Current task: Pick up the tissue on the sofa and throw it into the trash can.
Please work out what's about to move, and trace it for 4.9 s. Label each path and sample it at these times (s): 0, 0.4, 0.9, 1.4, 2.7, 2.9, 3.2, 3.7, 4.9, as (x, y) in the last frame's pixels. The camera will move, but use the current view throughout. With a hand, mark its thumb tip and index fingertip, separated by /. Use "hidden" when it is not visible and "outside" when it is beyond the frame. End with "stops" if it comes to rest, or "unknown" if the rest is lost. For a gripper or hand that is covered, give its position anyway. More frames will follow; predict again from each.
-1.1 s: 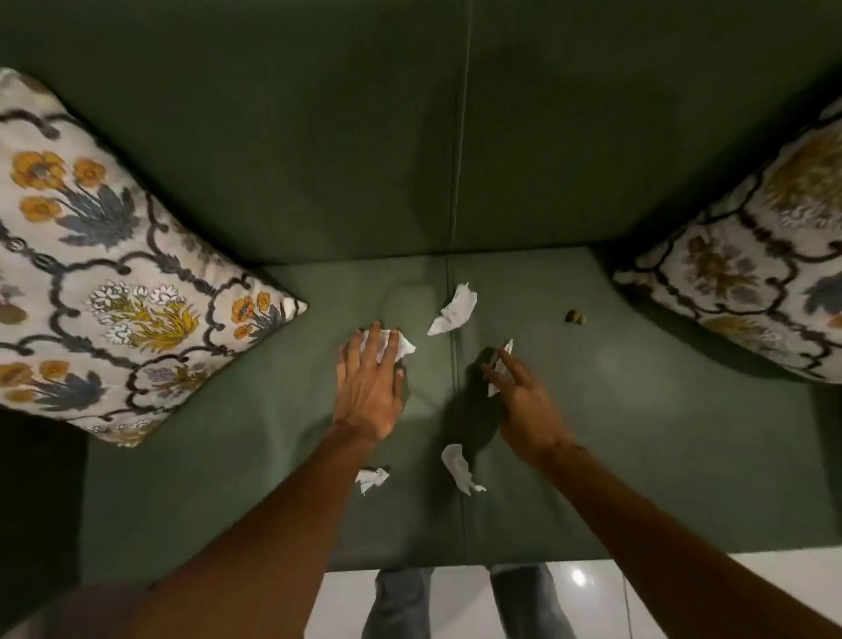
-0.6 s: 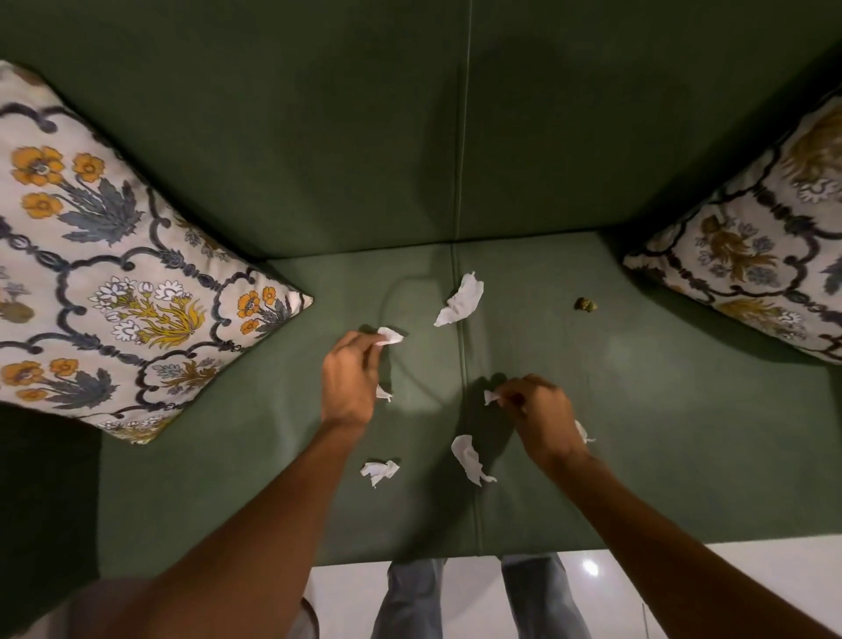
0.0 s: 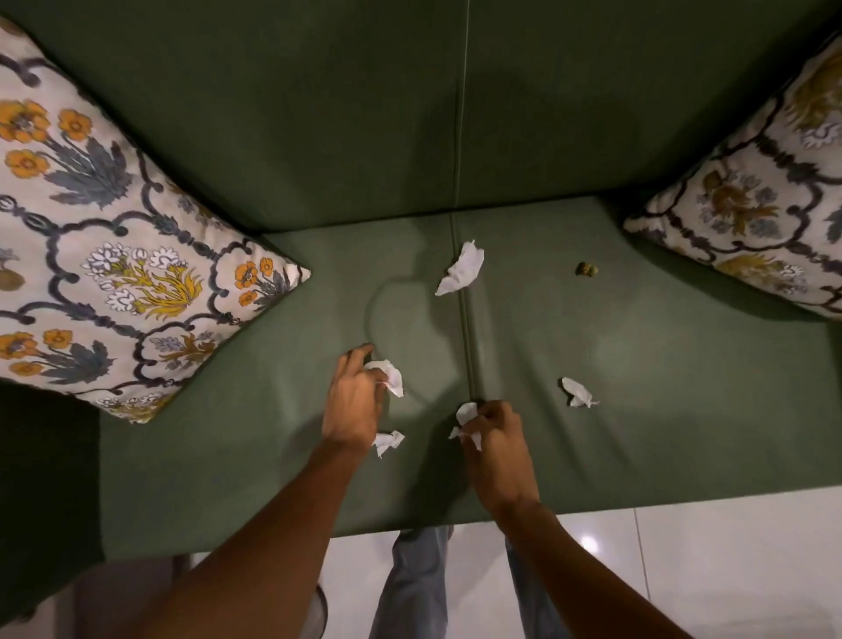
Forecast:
crumpled white tissue: (387, 377) (392, 403) (338, 534) outside hidden hidden hidden hidden hidden
crumpled white tissue: (457, 432) (453, 444) (396, 527) outside hidden hidden hidden hidden hidden
small crumpled white tissue: (388, 441) (388, 441) (388, 441) (388, 441) (388, 441) (388, 441) (388, 441) (390, 443) (428, 414)
small crumpled white tissue: (576, 393) (576, 393) (576, 393) (576, 393) (576, 393) (576, 393) (576, 393) (577, 400) (488, 395)
left hand: (382, 418)/(397, 396) (383, 412)/(388, 387) (335, 535)/(340, 528) outside outside outside/(216, 610) (377, 505)/(345, 470) (403, 475)/(402, 434) (428, 426)/(428, 407)
right hand: (467, 430)/(469, 419) (462, 449)/(453, 442) (398, 524)/(393, 515) outside outside (311, 616)/(300, 568) (470, 489)/(467, 444) (580, 418)/(570, 392) (497, 395)/(487, 399)

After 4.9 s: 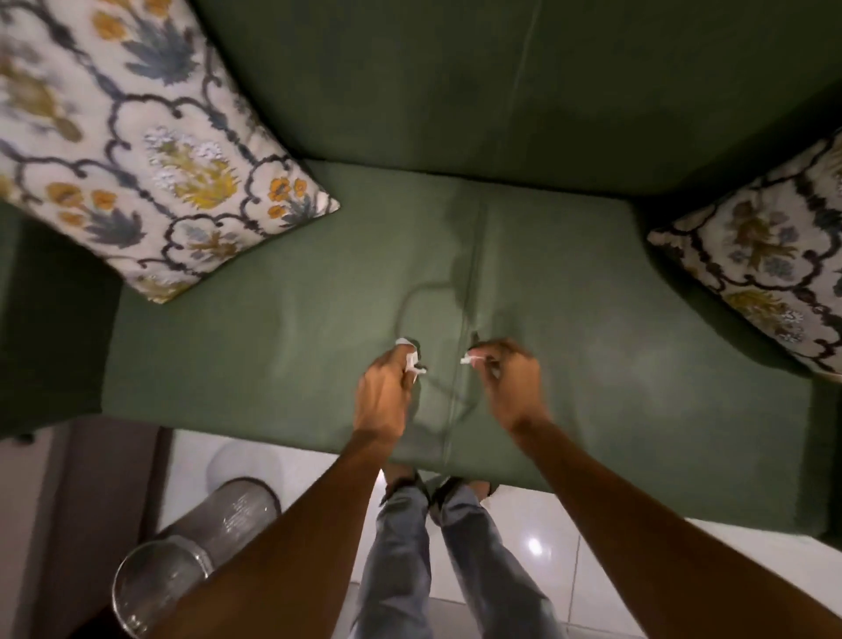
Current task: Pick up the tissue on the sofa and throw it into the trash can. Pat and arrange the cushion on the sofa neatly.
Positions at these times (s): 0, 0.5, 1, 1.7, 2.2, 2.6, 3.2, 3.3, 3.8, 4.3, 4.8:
small crumpled white tissue: (412, 361) (246, 518) (126, 638) hidden hidden hidden hidden hidden hidden hidden hidden
small crumpled white tissue: (471, 358) (270, 480) (119, 625) hidden hidden hidden hidden hidden hidden hidden hidden
floral patterned cushion: (138, 145) (138, 145) (138, 145) (138, 145) (138, 145) (138, 145) (135, 130) (176, 89) (317, 131) (298, 171) (298, 171)
left hand: (409, 371)/(414, 354) (238, 518)/(239, 515) outside (84, 629)/(79, 617) (114, 478)/(99, 461) (129, 303)/(102, 299) (52, 174)/(80, 196) (77, 125)/(77, 136) (178, 119)/(163, 108) (371, 225)/(377, 283) (724, 234)/(638, 220)
right hand: (479, 359)/(469, 361) (270, 478)/(262, 482) (109, 627)/(110, 622) (111, 607)/(114, 573) (164, 464)/(182, 410) (195, 293)/(248, 234) (141, 138)/(243, 118) (178, 106)/(282, 105) (299, 165)/(380, 178) (491, 220)/(541, 226) outside

